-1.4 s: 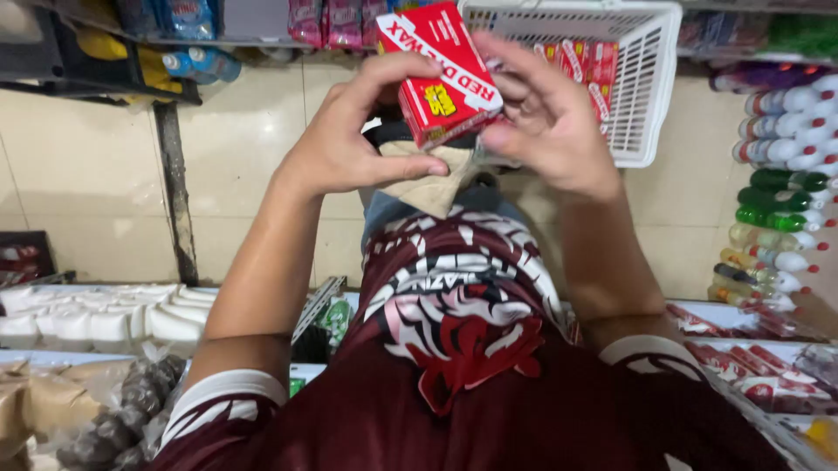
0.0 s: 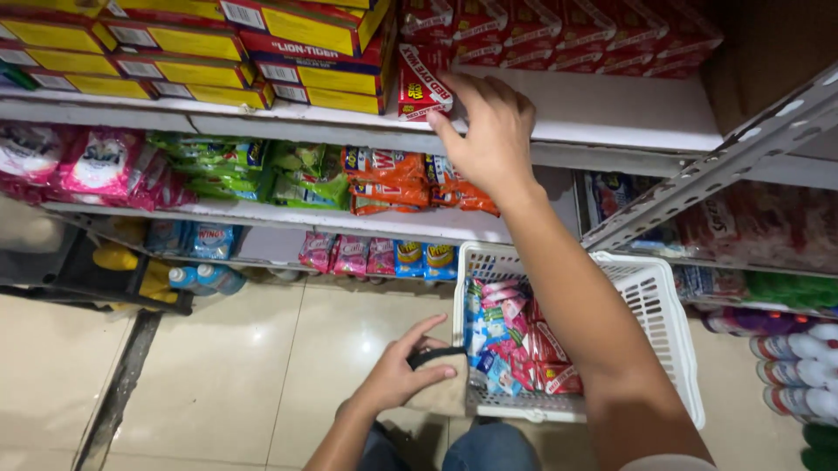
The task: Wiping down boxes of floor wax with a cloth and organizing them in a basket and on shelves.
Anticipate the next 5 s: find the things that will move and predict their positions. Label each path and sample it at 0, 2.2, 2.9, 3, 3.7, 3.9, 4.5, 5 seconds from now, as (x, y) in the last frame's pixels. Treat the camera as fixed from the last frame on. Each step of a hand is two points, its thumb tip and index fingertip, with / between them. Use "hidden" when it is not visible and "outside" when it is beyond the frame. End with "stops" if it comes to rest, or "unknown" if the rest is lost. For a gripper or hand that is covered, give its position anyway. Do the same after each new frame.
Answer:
red floor wax box: hidden hidden (492, 358) (487, 374) outside outside outside outside
beige cloth with black trim: (440, 379) (410, 368) (459, 431) (475, 440) outside outside outside outside
left hand: (451, 377)/(444, 316) (401, 349)/(411, 348) (452, 420)/(454, 391) (467, 433)/(465, 398) outside outside outside outside
right hand: (433, 116)/(445, 78) (498, 141)/(529, 132) (514, 352)/(488, 341) (508, 370)/(489, 362) (563, 467)/(529, 449) outside/(510, 453) outside outside

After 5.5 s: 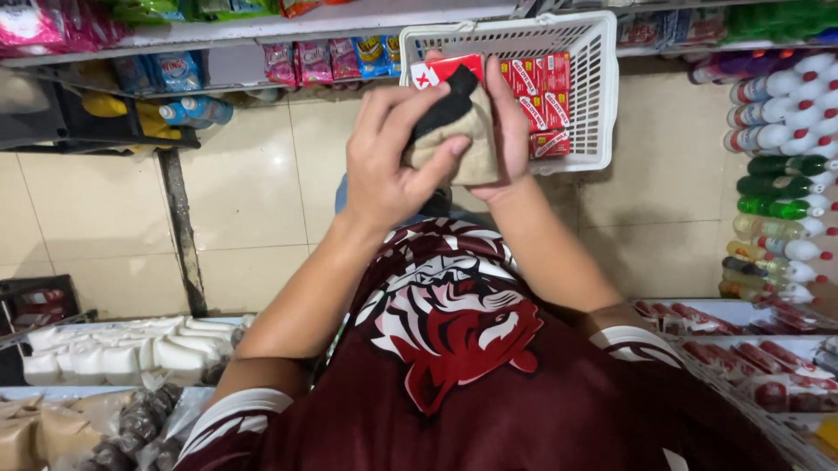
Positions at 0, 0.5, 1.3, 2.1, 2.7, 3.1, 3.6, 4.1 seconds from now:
red floor wax box: (449, 73) (454, 162) (465, 166) hidden hidden (485, 162) (495, 118) (508, 61)
beige cloth with black trim: (454, 131) (439, 95) (450, 109) (453, 109) (476, 105) (483, 103) (505, 108) (514, 127)
left hand: (463, 139)/(442, 89) (439, 100)/(416, 53) (457, 107)/(434, 64) (460, 112)/(442, 68) (482, 109)/(470, 64) (489, 102)/(477, 50) (513, 115)/(503, 57) (520, 141)/(511, 87)
right hand: (494, 66)/(434, 60) (476, 89)/(435, 77) (491, 90)/(455, 78) (496, 78)/(457, 70) (514, 81)/(477, 69) (521, 83)/(480, 67) (538, 84)/(498, 76) (560, 64)/(518, 92)

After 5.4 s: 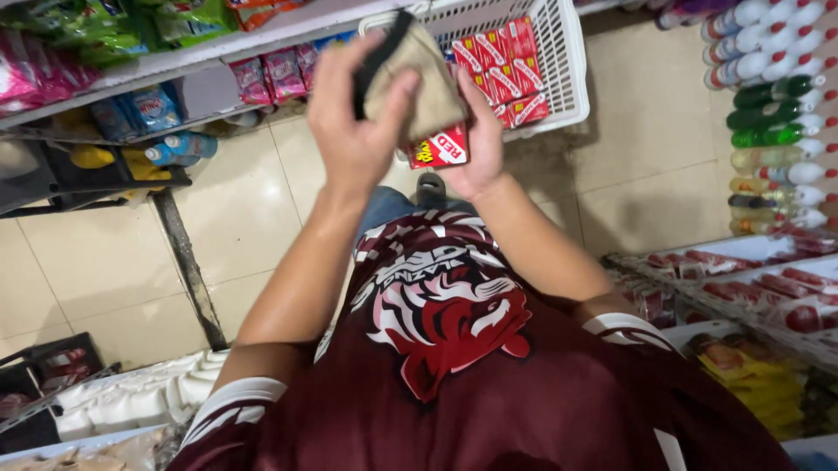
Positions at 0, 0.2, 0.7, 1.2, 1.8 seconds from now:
red floor wax box: (439, 145) (441, 154) (423, 164) (415, 191) (419, 201)
beige cloth with black trim: (409, 79) (415, 90) (396, 101) (382, 146) (374, 164)
left hand: (412, 74)/(378, 35) (420, 93)/(385, 50) (400, 102)/(363, 62) (387, 143)/(353, 107) (380, 159)/(348, 133)
right hand: (462, 74)/(427, 65) (464, 75)/(437, 71) (446, 87)/(403, 79) (432, 120)/(395, 110) (422, 132)/(388, 131)

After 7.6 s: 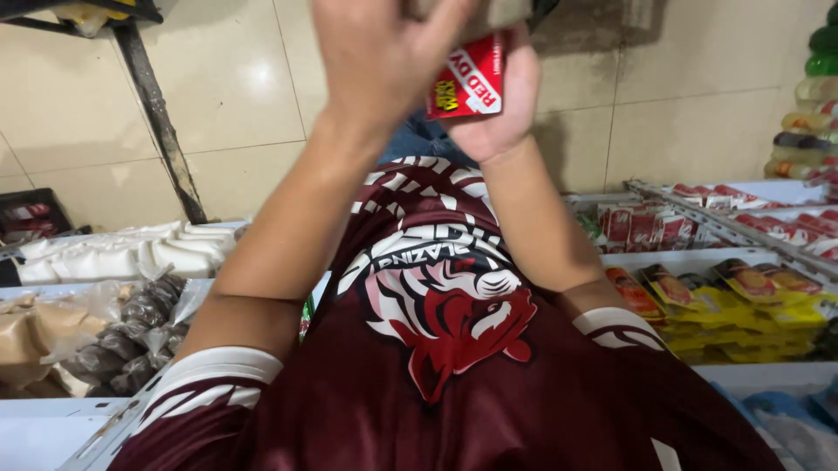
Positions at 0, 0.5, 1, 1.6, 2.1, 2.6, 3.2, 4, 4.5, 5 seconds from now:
red floor wax box: (467, 76) (471, 95) (457, 120) (465, 122) (485, 75) (514, 9) outside (464, 93) outside (482, 61)
beige cloth with black trim: hidden outside outside outside (467, 29) (445, 6) (474, 25) outside (471, 67) outside
right hand: (512, 21)/(461, 22) (495, 46)/(448, 28) (484, 47)/(442, 23) (493, 42)/(453, 18) (518, 23)/outside outside outside (521, 5)/outside outside outside

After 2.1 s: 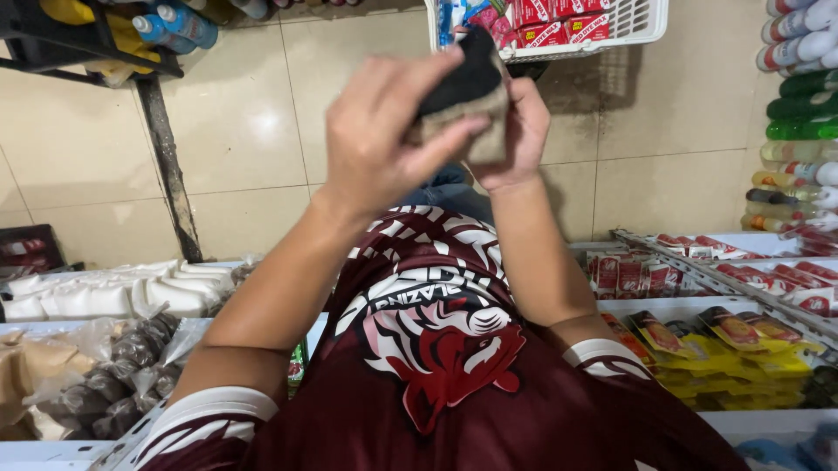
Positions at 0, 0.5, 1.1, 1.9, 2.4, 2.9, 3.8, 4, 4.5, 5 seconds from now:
red floor wax box: (479, 128) (503, 78) (445, 41) (461, 143) (462, 58) (476, 117) (463, 99) (422, 132) (421, 137) hidden
beige cloth with black trim: (465, 94) (447, 77) (470, 91) (459, 72) (468, 123) (444, 72) (405, 65) (398, 56) (406, 63) (421, 87)
left hand: (476, 116)/(449, 54) (466, 94)/(426, 33) (480, 108)/(457, 47) (476, 85)/(447, 19) (478, 139)/(457, 85) (465, 81)/(425, 12) (411, 66)/(373, 7) (413, 23)/outside (422, 46)/outside (435, 85)/(407, 27)
right hand: (507, 87)/(477, 67) (557, 43)/(504, 10) (508, 60)/(473, 42) (509, 74)/(475, 50) (510, 62)/(460, 24) (501, 68)/(471, 17) (447, 104)/(455, 34) (408, 173)/(415, 80) (411, 167)/(424, 82) (419, 167)/(449, 48)

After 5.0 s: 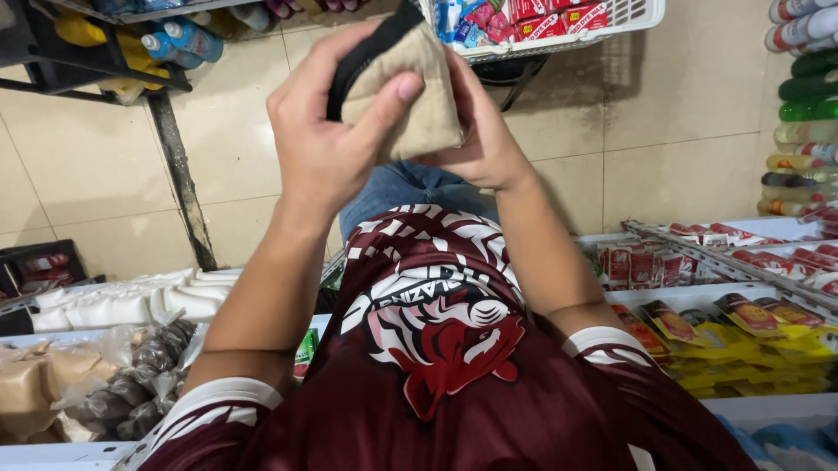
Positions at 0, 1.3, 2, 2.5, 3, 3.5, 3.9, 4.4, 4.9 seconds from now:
red floor wax box: hidden hidden (463, 43) (463, 77) (469, 109) (457, 97) (460, 105) (436, 94) (411, 82)
beige cloth with black trim: (399, 85) (427, 88) (369, 58) (400, 55) (426, 66) (403, 54) (413, 54) (444, 80) (343, 46)
left hand: (414, 83)/(381, 26) (445, 116)/(408, 66) (390, 65)/(326, 26) (412, 55)/(361, 12) (431, 80)/(380, 28) (412, 46)/(358, 3) (422, 54)/(369, 9) (454, 89)/(410, 42) (314, 15)/outside
right hand: (410, 166)/(433, 46) (474, 39)/(429, 71) (495, 31)/outside (529, 42)/(463, 24) (493, 64)/(452, 37) (491, 71)/(459, 47) (494, 72)/(463, 55) (501, 75)/(465, 58) (411, 144)/(451, 26)

